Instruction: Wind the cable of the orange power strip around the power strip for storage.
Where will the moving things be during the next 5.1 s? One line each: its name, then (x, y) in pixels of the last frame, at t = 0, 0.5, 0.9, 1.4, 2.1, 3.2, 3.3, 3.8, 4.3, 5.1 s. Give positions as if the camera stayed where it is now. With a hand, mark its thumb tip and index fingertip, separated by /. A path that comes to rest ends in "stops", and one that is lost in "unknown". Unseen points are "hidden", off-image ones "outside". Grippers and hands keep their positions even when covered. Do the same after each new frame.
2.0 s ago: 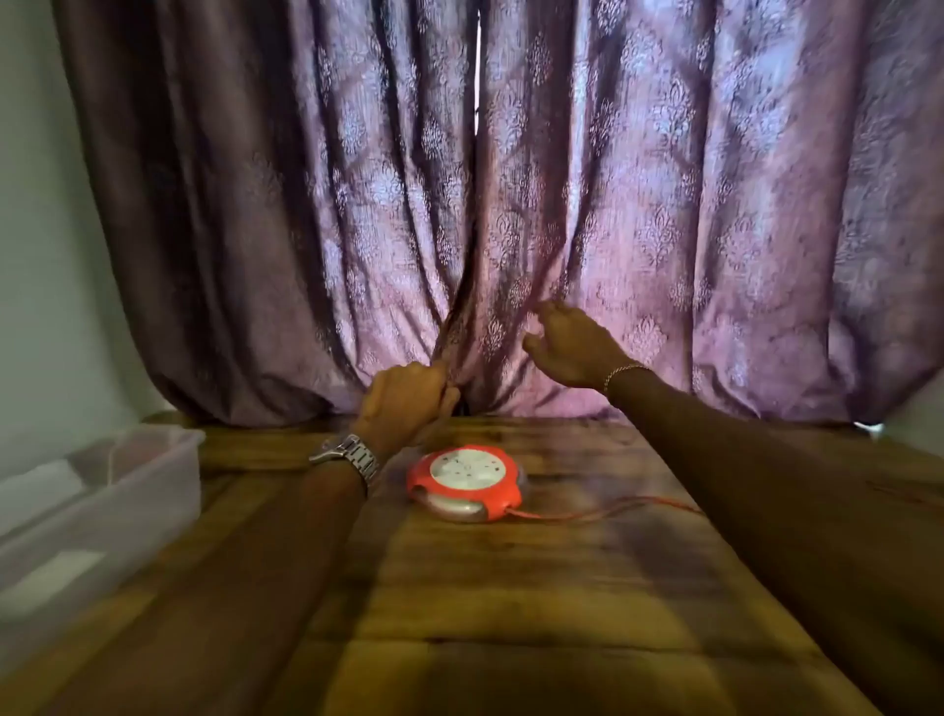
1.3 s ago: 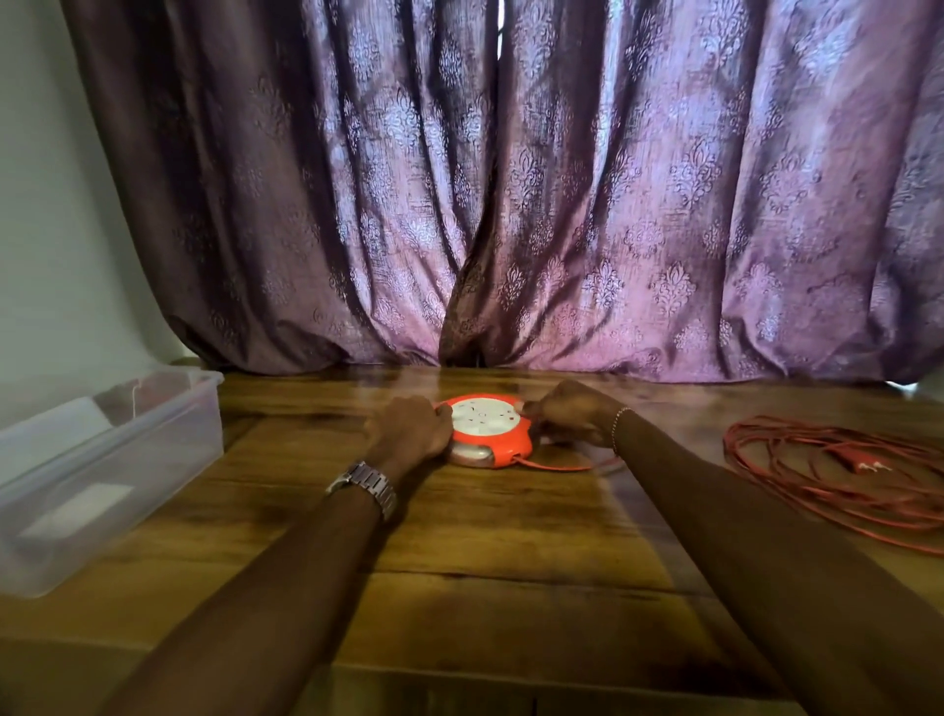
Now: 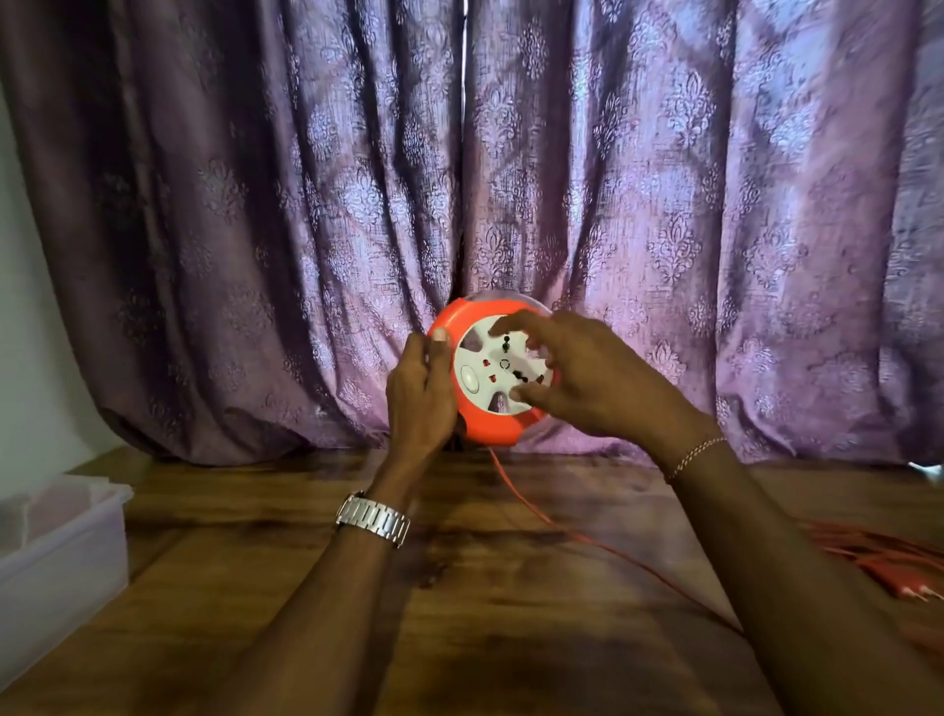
round orange power strip with cable: (499, 368) (509, 366) (505, 360) (515, 361) (517, 360) (520, 358) stops
left hand: (440, 328)/(444, 363) (453, 325)/(453, 357) (445, 316)/(447, 350) (457, 315)/(462, 348) (459, 316)/(463, 348) (462, 312)/(465, 348) (465, 311)/(469, 349) (459, 313)/(464, 345) stops
right hand: (511, 397)/(496, 335) (485, 383)/(507, 321) (525, 363)/(506, 330) (511, 383)/(497, 319) (555, 394)/(488, 362) (551, 371)/(490, 345) (539, 382)/(500, 327) (557, 361)/(509, 343) (556, 373)/(497, 351) (556, 378)/(497, 355)

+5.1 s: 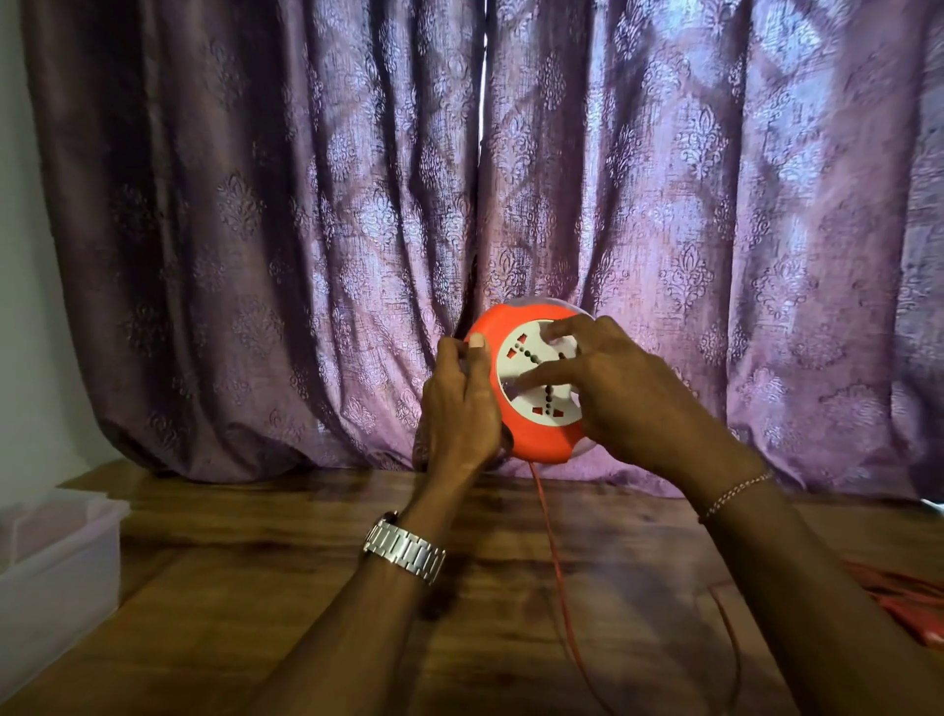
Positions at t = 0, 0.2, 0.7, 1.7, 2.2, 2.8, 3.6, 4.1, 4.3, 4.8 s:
right hand: (572, 403)/(512, 378) (557, 407)/(504, 378) (515, 388)/(546, 329) (516, 376)/(550, 323) (563, 397)/(502, 376) (518, 375)/(558, 335) (538, 412)/(521, 340) (558, 380)/(537, 355) (571, 400)/(504, 375) (515, 389)/(538, 322)

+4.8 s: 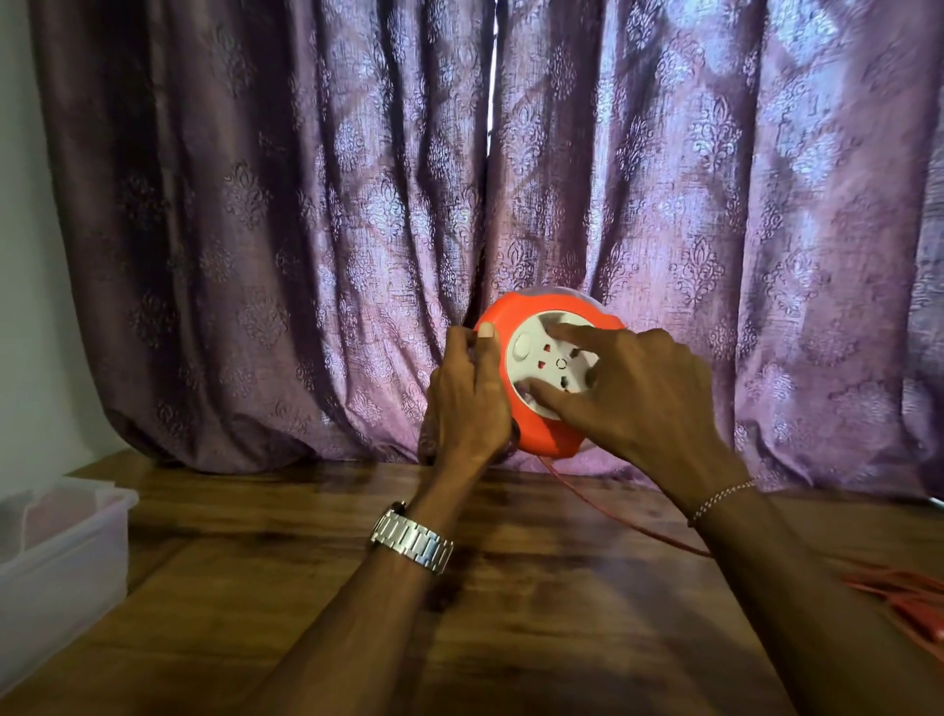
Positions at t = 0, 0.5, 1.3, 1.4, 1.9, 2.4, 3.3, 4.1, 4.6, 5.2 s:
right hand: (525, 382)/(548, 315) (583, 395)/(517, 374) (552, 357)/(561, 324) (566, 367)/(551, 339) (576, 386)/(521, 348) (539, 362)/(550, 326) (527, 383)/(547, 315) (567, 396)/(521, 344) (553, 360)/(555, 330) (574, 389)/(517, 345)

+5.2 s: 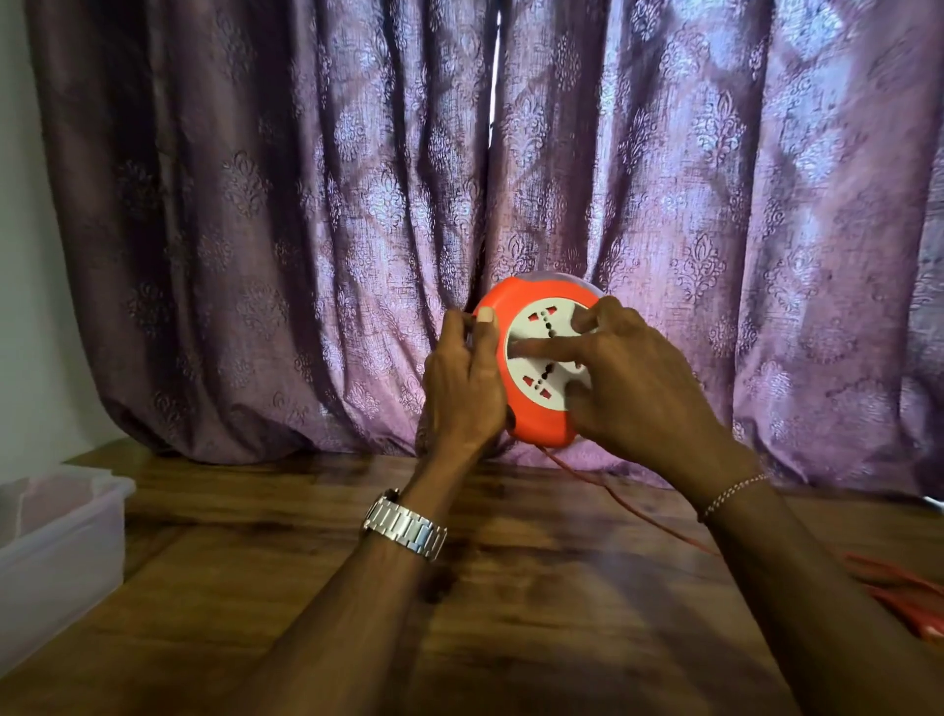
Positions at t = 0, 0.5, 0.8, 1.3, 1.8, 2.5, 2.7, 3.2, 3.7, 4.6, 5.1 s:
right hand: (572, 382)/(515, 338) (535, 354)/(563, 316) (587, 394)/(512, 358) (534, 382)/(536, 311) (581, 367)/(541, 353) (536, 381)/(544, 305) (533, 366)/(561, 303) (589, 384)/(516, 365) (526, 355)/(567, 303) (528, 374)/(553, 304) (595, 387)/(525, 369)

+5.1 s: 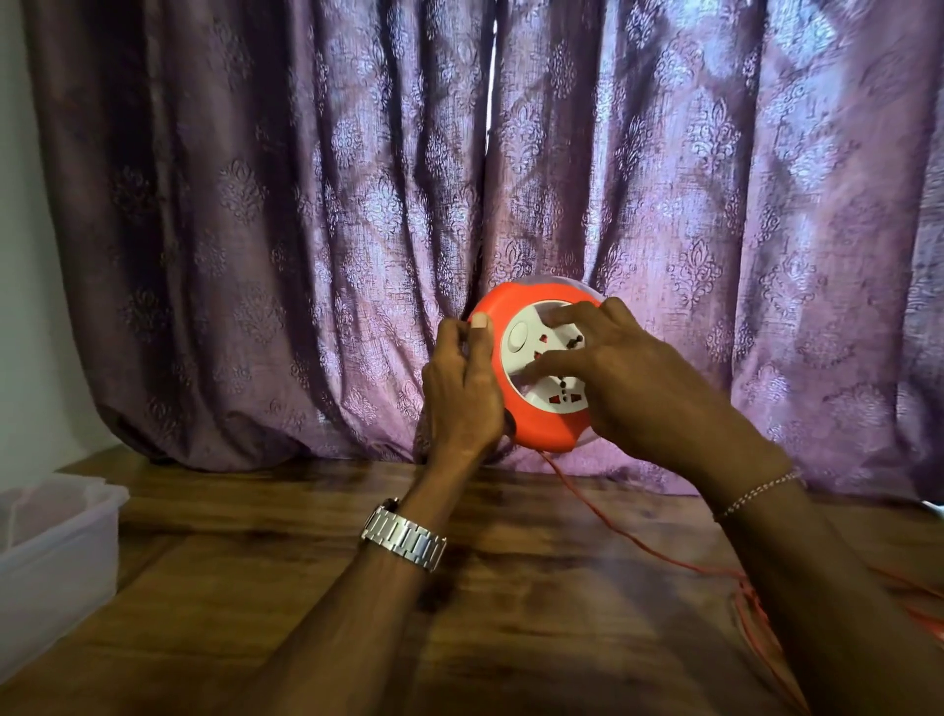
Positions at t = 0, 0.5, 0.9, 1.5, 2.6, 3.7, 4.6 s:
right hand: (592, 394)/(522, 376) (555, 399)/(529, 336) (537, 370)/(553, 330) (571, 382)/(509, 353) (573, 377)/(508, 353) (578, 384)/(515, 361) (583, 390)/(513, 361)

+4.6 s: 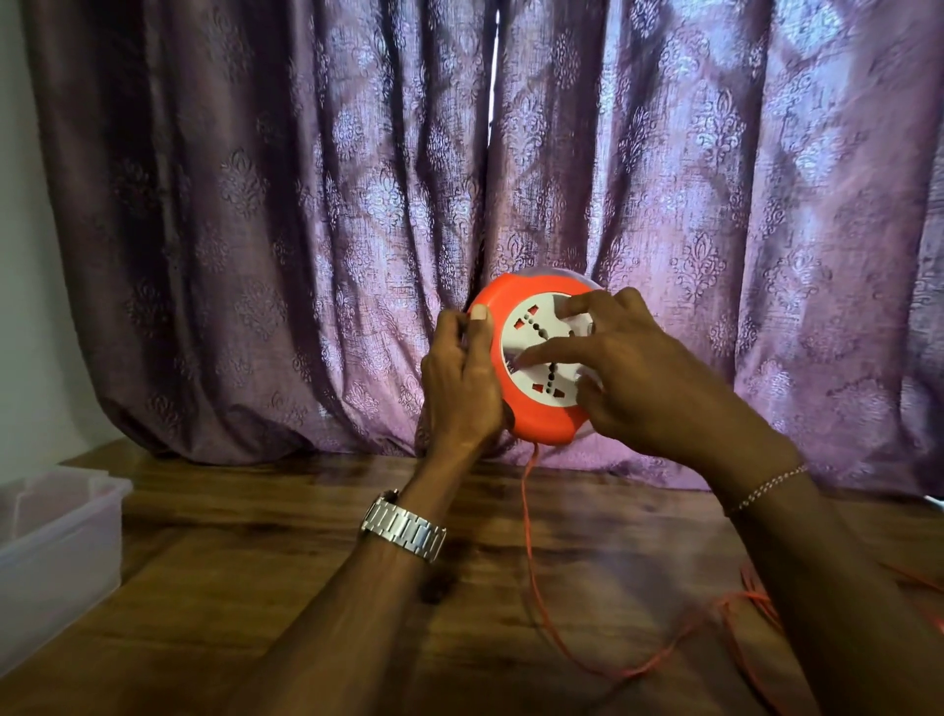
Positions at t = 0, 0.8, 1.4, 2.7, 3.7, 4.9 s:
right hand: (586, 383)/(515, 354) (530, 346)/(559, 306) (575, 369)/(514, 348) (563, 383)/(523, 325) (577, 373)/(513, 341) (579, 379)/(517, 341)

